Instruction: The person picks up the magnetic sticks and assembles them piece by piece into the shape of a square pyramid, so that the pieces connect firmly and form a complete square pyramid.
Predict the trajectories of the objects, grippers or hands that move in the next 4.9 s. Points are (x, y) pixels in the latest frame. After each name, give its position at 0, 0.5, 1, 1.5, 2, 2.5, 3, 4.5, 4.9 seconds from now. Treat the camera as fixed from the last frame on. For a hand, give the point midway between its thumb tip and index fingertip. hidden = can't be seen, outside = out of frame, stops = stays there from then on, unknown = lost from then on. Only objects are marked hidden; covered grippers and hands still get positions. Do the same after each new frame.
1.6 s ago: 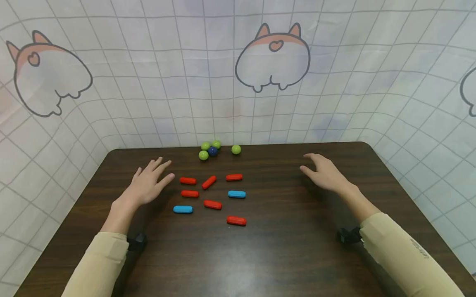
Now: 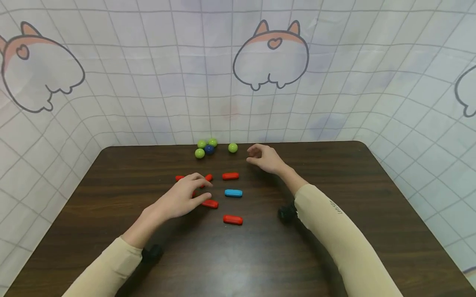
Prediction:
green magnetic ball: (233, 148) (233, 148) (233, 148) (239, 152) (246, 159) (251, 169) (257, 176) (257, 183) (256, 183)
red magnetic stick: (233, 219) (233, 219) (233, 219) (233, 219) (234, 220) (234, 219) (237, 211) (240, 185) (241, 184)
left hand: (211, 191) (226, 206) (233, 217) (235, 219) (234, 220) (235, 219) (237, 210) (240, 184) (242, 183)
right hand: (246, 155) (238, 149) (234, 149) (236, 151) (243, 157) (248, 168) (254, 175) (255, 182) (254, 182)

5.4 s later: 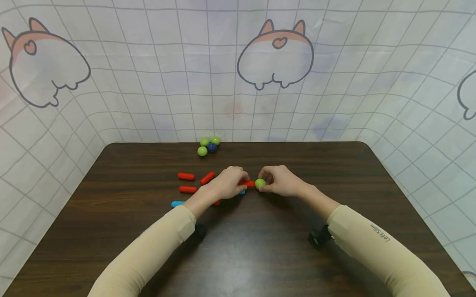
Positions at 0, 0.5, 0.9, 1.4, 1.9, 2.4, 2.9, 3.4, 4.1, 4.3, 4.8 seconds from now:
green magnetic ball: (260, 184) (262, 183) (266, 184) (270, 190) (271, 195) stops
red magnetic stick: (248, 184) (250, 183) (252, 183) (256, 189) (256, 195) stops
green magnetic ball: (202, 151) (202, 151) (202, 151) (202, 151) (202, 151) (203, 150) (204, 152) (205, 154) (203, 158) (204, 157) (209, 161)
left hand: (247, 184) (245, 181) (234, 173) (213, 158) (201, 152) (202, 149) (203, 150) (205, 154) (205, 156) (207, 156) (211, 161)
right hand: (258, 183) (258, 183) (262, 184) (266, 190) (267, 196) stops

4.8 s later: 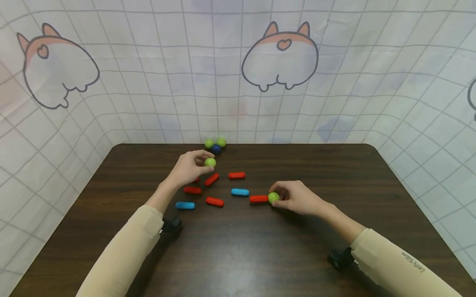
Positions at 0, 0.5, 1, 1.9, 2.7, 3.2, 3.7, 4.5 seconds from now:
green magnetic ball: (274, 198) (274, 199) (273, 199) (270, 200) (270, 203) (275, 212) (281, 214) (281, 220)
red magnetic stick: (259, 199) (259, 199) (258, 199) (256, 201) (255, 204) (258, 208) (265, 207) (271, 206)
green magnetic ball: (210, 163) (217, 174) (226, 192) (238, 201) (240, 204) (244, 206) (251, 203) (263, 194)
left hand: (214, 163) (222, 175) (230, 192) (242, 200) (244, 204) (247, 205) (244, 200) (240, 189)
right hand: (269, 198) (270, 198) (269, 199) (266, 200) (264, 200) (254, 205) (259, 202) (263, 195)

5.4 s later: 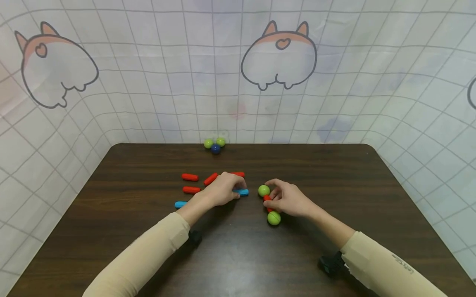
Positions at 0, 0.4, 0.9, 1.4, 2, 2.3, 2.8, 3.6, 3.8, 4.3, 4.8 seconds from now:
green magnetic ball: (274, 218) (272, 218) (270, 217) (270, 217) (270, 217) (269, 217) (266, 217) (264, 217) stops
light blue magnetic stick: (242, 192) (241, 192) (244, 190) (249, 189) (252, 190) stops
left hand: (243, 191) (242, 191) (245, 190) (250, 188) (253, 189) (253, 189) (253, 188) (238, 183) (230, 186) (218, 169) (207, 150)

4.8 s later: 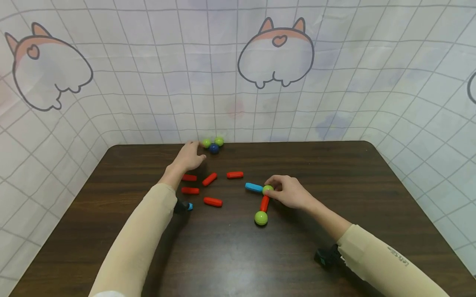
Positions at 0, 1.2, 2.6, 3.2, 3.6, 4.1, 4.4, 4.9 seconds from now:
green magnetic ball: (261, 218) (266, 218) stops
green magnetic ball: (206, 144) (199, 150) (207, 158) (221, 170) (228, 179) (236, 188) stops
left hand: (205, 151) (200, 150) (212, 158) (226, 170) (231, 179) (239, 187) stops

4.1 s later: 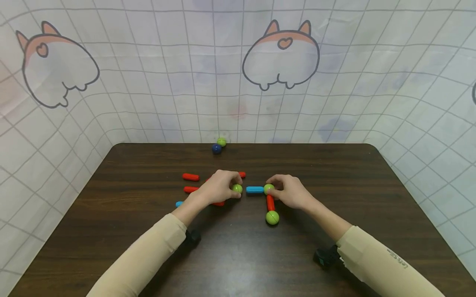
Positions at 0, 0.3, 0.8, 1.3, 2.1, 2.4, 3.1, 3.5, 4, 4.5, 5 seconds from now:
green magnetic ball: (272, 218) (271, 218) (270, 218) (268, 217) (254, 222) (252, 220) (247, 217) (244, 214) stops
red magnetic stick: (271, 203) (270, 203) (269, 203) (268, 202) (265, 211) (265, 211) (262, 212) stops
green magnetic ball: (269, 189) (268, 189) (268, 189) (268, 187) (275, 203) (277, 205) (276, 207) (274, 208) stops
light blue magnetic stick: (255, 190) (254, 190) (255, 190) (254, 188) (263, 192) (266, 192) (267, 192) (268, 194) stops
green magnetic ball: (237, 189) (240, 190) (241, 188) (241, 187) (252, 183) (257, 182) (261, 182) (264, 183) (265, 184) stops
light blue magnetic stick: (180, 204) (180, 204) (180, 204) (180, 204) (180, 204) (180, 204) (180, 204) (180, 204) (189, 205) (199, 202) (216, 193)
left hand: (240, 189) (243, 189) (243, 188) (244, 186) (233, 184) (229, 188) (208, 197) (199, 205) (195, 205) (201, 201) (217, 190)

